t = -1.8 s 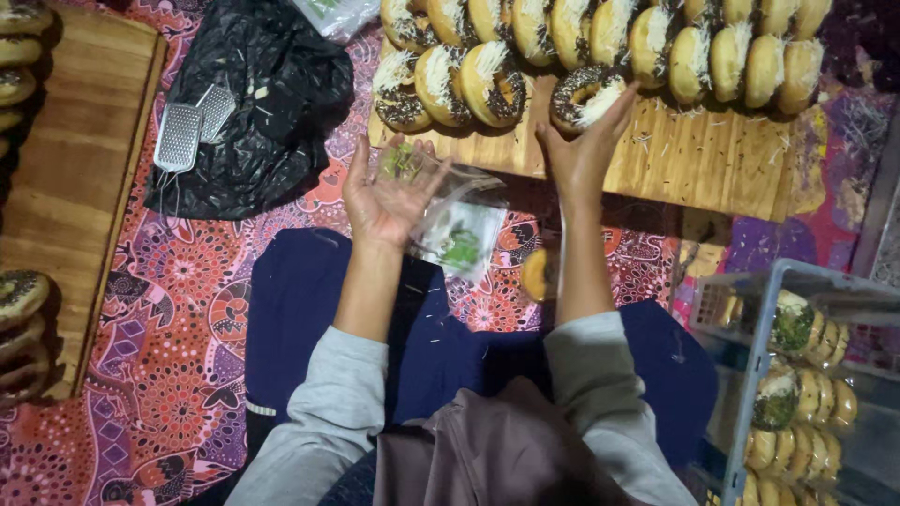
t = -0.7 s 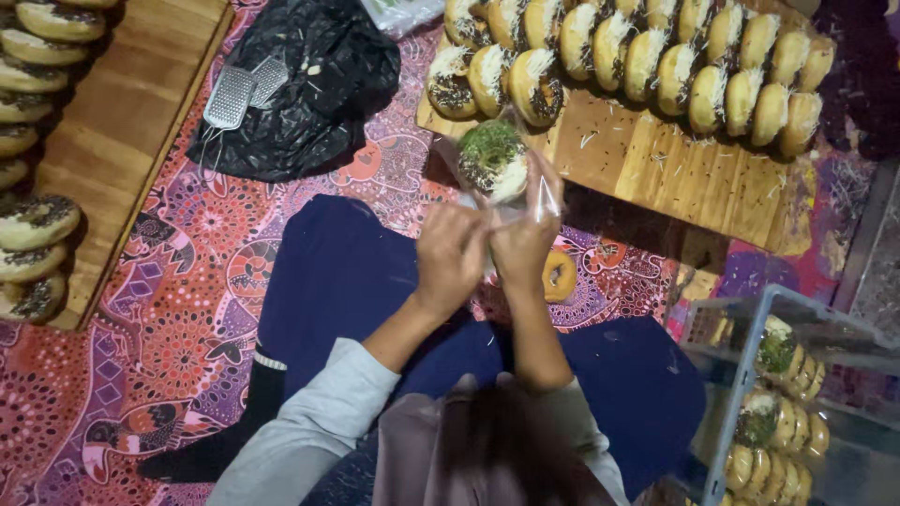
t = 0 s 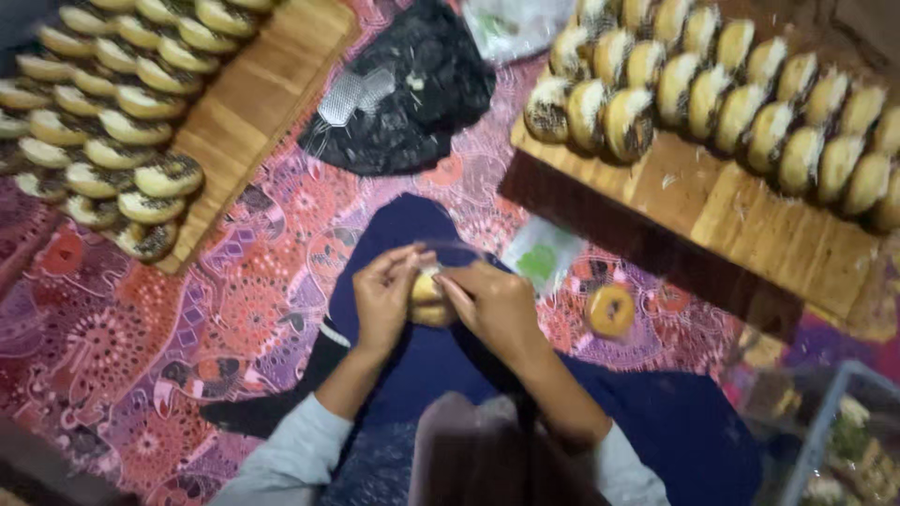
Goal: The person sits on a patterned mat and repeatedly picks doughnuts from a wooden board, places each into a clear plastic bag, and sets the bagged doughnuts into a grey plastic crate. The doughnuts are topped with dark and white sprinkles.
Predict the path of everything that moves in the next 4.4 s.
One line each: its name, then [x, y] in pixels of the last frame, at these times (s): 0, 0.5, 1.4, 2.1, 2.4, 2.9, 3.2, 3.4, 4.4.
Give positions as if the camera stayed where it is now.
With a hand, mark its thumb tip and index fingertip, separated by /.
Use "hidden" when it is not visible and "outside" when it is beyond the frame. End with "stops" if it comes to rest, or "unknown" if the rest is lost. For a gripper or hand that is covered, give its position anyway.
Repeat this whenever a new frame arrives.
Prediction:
sprinkled doughnut: [430, 297] [441, 296] [430, 314] [445, 323] [449, 315] [447, 315] [454, 316] stops
clear plastic bag with green logo: [436, 284] [441, 287] [430, 310] [445, 319] [450, 307] [447, 312] [454, 313] [451, 312] [458, 310]
left hand: [418, 257]/[425, 249] [423, 270]/[430, 259] [428, 288]/[418, 267] [440, 293]/[432, 291] [436, 290]/[426, 283] [434, 286]/[434, 285] [446, 285]/[445, 282] [445, 284]/[443, 282] [444, 274]/[441, 274]
right hand: [440, 276]/[441, 266] [520, 257]/[521, 235] [450, 285]/[447, 283] [461, 296]/[462, 297] [508, 255]/[491, 246] [490, 290]/[478, 301] [467, 284]/[461, 292] [464, 288]/[464, 292] [515, 290]/[491, 287]

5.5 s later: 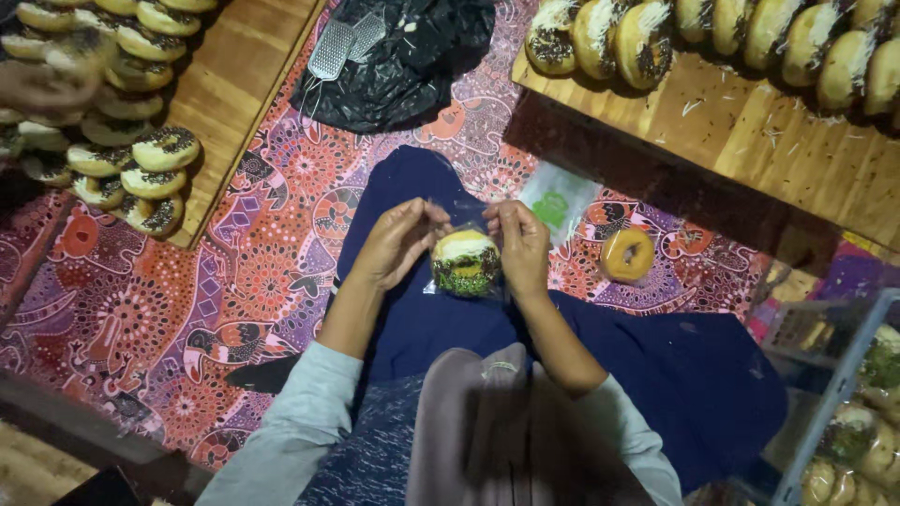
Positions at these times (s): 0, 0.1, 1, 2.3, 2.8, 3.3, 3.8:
sprinkled doughnut: [465, 263] [468, 267] [483, 209] [777, 193] [841, 264] [817, 291] [848, 313]
clear plastic bag with green logo: [465, 256] [468, 259] [483, 212] [777, 193] [841, 264] [817, 291] [847, 315]
doughnut in clear wrapper: [627, 254] [627, 254] [627, 254] [627, 195] [651, 248] [652, 269] [658, 276]
left hand: [424, 211]/[434, 223] [425, 213]/[433, 222] [439, 228]/[434, 241] [614, 245]/[616, 193] [634, 248]/[629, 224] [624, 252]/[632, 245] [651, 266]/[656, 253]
right hand: [505, 209]/[486, 219] [506, 204]/[488, 218] [514, 219]/[508, 212] [689, 241]/[657, 238] [681, 293]/[681, 252] [661, 303]/[673, 277] [702, 326]/[698, 296]

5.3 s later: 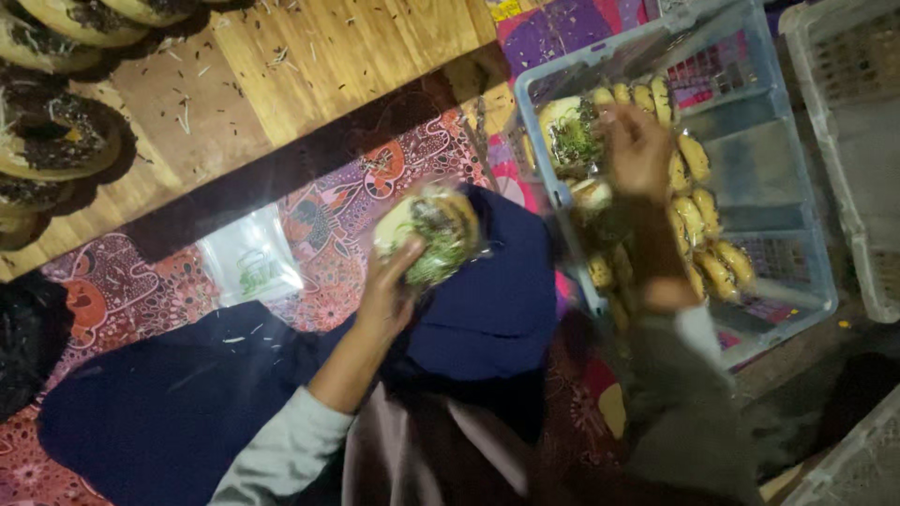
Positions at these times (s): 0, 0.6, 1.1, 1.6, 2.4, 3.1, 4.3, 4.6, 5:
sprinkled doughnut: [426, 239] [365, 242] [631, 149] [599, 126] [594, 167] stops
clear plastic bag with green logo: [429, 239] [368, 242] [631, 149] [599, 126] [594, 167] stops
doughnut in clear wrapper: [453, 218] [391, 221] [629, 129] hidden hidden hidden hidden hidden hidden
sprinkled doughnut: [59, 135] [59, 135] [59, 135] [59, 135] [59, 135] [59, 135] [142, 97] [145, 92] [38, 415]
clear plastic bag with green logo: hidden hidden [234, 277] [270, 260] [40, 453] outside outside outside outside
left hand: [420, 243]/[416, 209] [346, 241]/[346, 212] [411, 240]/[390, 216] [251, 249]/[244, 237] [68, 361]/outside [1, 397]/[12, 321] outside outside outside
right hand: [611, 125]/[607, 112] [492, 296]/[472, 250] [612, 130]/[640, 93] [612, 128]/[633, 98] [92, 380]/[68, 361] [60, 453]/outside [134, 125]/[175, 44] [151, 144]/[186, 54] [77, 448]/[57, 341]

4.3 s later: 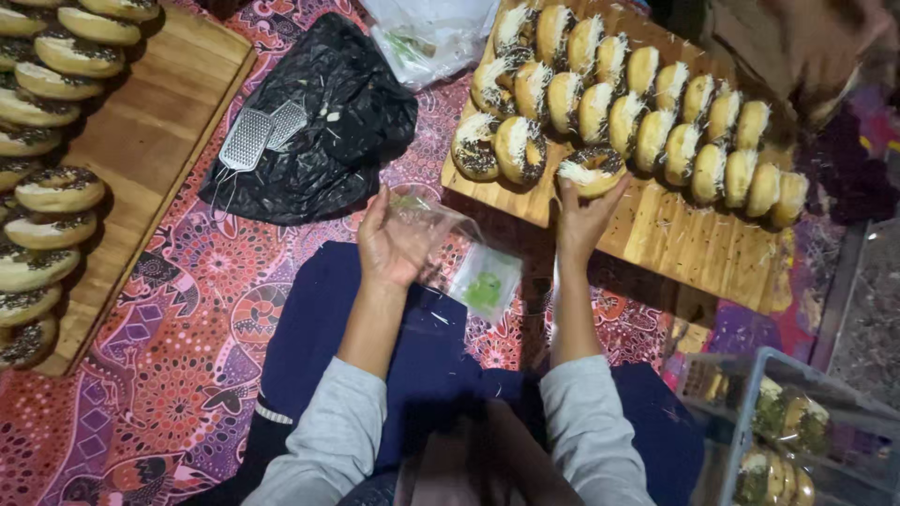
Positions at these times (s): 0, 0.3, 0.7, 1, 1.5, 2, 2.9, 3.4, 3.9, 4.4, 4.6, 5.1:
sprinkled doughnut: [591, 171] [589, 169] [471, 283] [424, 262] [431, 261] [347, 348] [377, 344] [376, 358] [383, 342] [358, 275] [372, 324] [337, 284]
clear plastic bag with green logo: [426, 225] [427, 217] [400, 220] [416, 265] [425, 281] [340, 343] [376, 345] [375, 353] [385, 339] [358, 278] [371, 316] [337, 285]
left hand: [380, 191]/[399, 194] [377, 191]/[401, 195] [340, 193]/[375, 182] [391, 240]/[421, 209] [451, 326]/[449, 314] [327, 317]/[346, 308] [362, 335]/[365, 320] [334, 318]/[343, 316] [340, 337]/[352, 323] [278, 284]/[292, 249] [304, 285]/[347, 280] [291, 294]/[298, 314]
right hand: [564, 174]/[635, 169] [547, 184]/[630, 175] [457, 315]/[506, 253] [415, 290]/[457, 233] [430, 280]/[462, 231] [373, 330]/[384, 316] [434, 341]/[432, 300] [404, 309]/[394, 307] [408, 301]/[410, 318] [407, 256]/[413, 278] [398, 261]/[394, 272] [380, 257]/[403, 277]

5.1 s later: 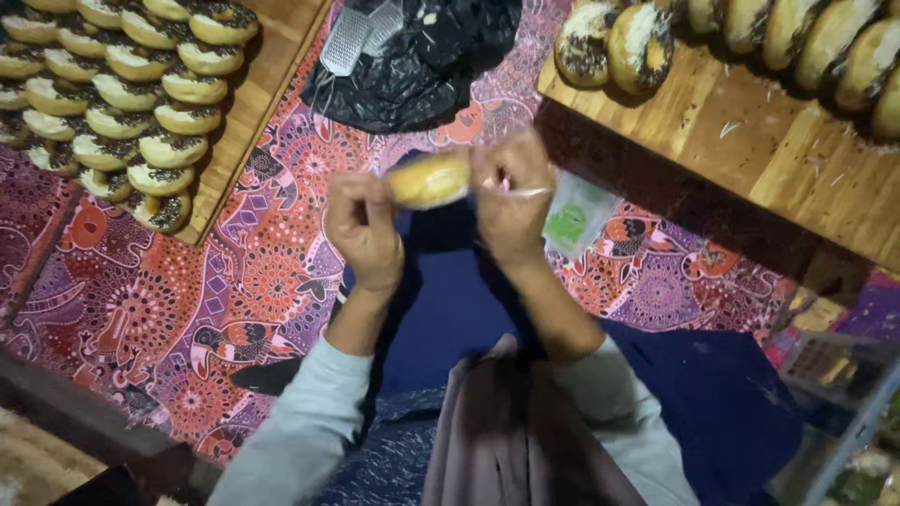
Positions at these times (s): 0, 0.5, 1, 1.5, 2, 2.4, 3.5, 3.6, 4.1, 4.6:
sprinkled doughnut: [429, 180] [442, 249] [643, 234] [644, 252] [665, 248] stops
clear plastic bag with green logo: [429, 180] [442, 249] [641, 233] [644, 252] [665, 248] stops
sprinkled doughnut: [640, 48] [640, 48] [640, 48] [640, 48] [640, 48] [640, 48] [709, 52] [724, 55] [577, 144] [586, 145]
clear plastic bag with green logo: [577, 216] [577, 216] [577, 216] [591, 222] [608, 197] [625, 176] [535, 96] [542, 90] [547, 82] [589, 124]
left hand: [382, 186]/[386, 209] [415, 266]/[410, 284] [594, 200]/[590, 181] [580, 201]/[585, 195] [568, 155]/[574, 118] [595, 212]/[572, 160] [482, 67]/[530, 68] [483, 68]/[530, 69] [484, 86]/[540, 52] [562, 197]/[560, 185]
right hand: [476, 159]/[497, 185] [508, 254]/[517, 259] [666, 234]/[659, 231] [677, 207]/[707, 195] [650, 194]/[678, 165] [594, 186]/[637, 138] [657, 71]/[759, 62] [677, 65]/[761, 65] [544, 189]/[610, 133] [573, 192]/[626, 130]

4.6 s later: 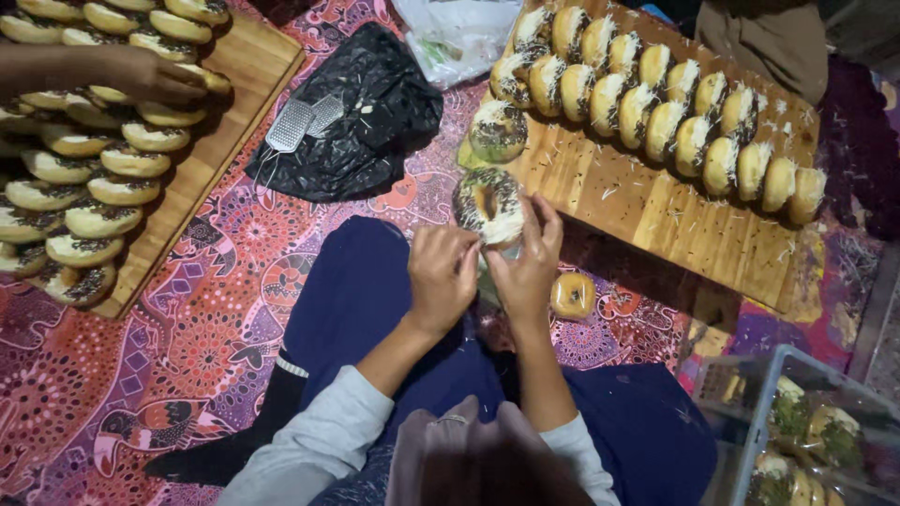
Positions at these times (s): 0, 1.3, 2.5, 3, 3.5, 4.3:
sprinkled doughnut: [489, 205] [379, 316] [409, 331] [411, 330] [402, 313] [417, 285]
clear plastic bag with green logo: [489, 190] [384, 303] [410, 322] [413, 322] [406, 309] [417, 285]
left hand: [479, 247]/[475, 237] [363, 276]/[370, 266] [387, 288]/[403, 295] [399, 294]/[411, 304] [371, 270]/[388, 280] [381, 295]/[371, 311]
right hand: [488, 243]/[520, 194] [387, 297]/[385, 288] [457, 280]/[433, 291] [442, 300]/[441, 317] [465, 308]/[456, 278] [448, 304]/[447, 314]

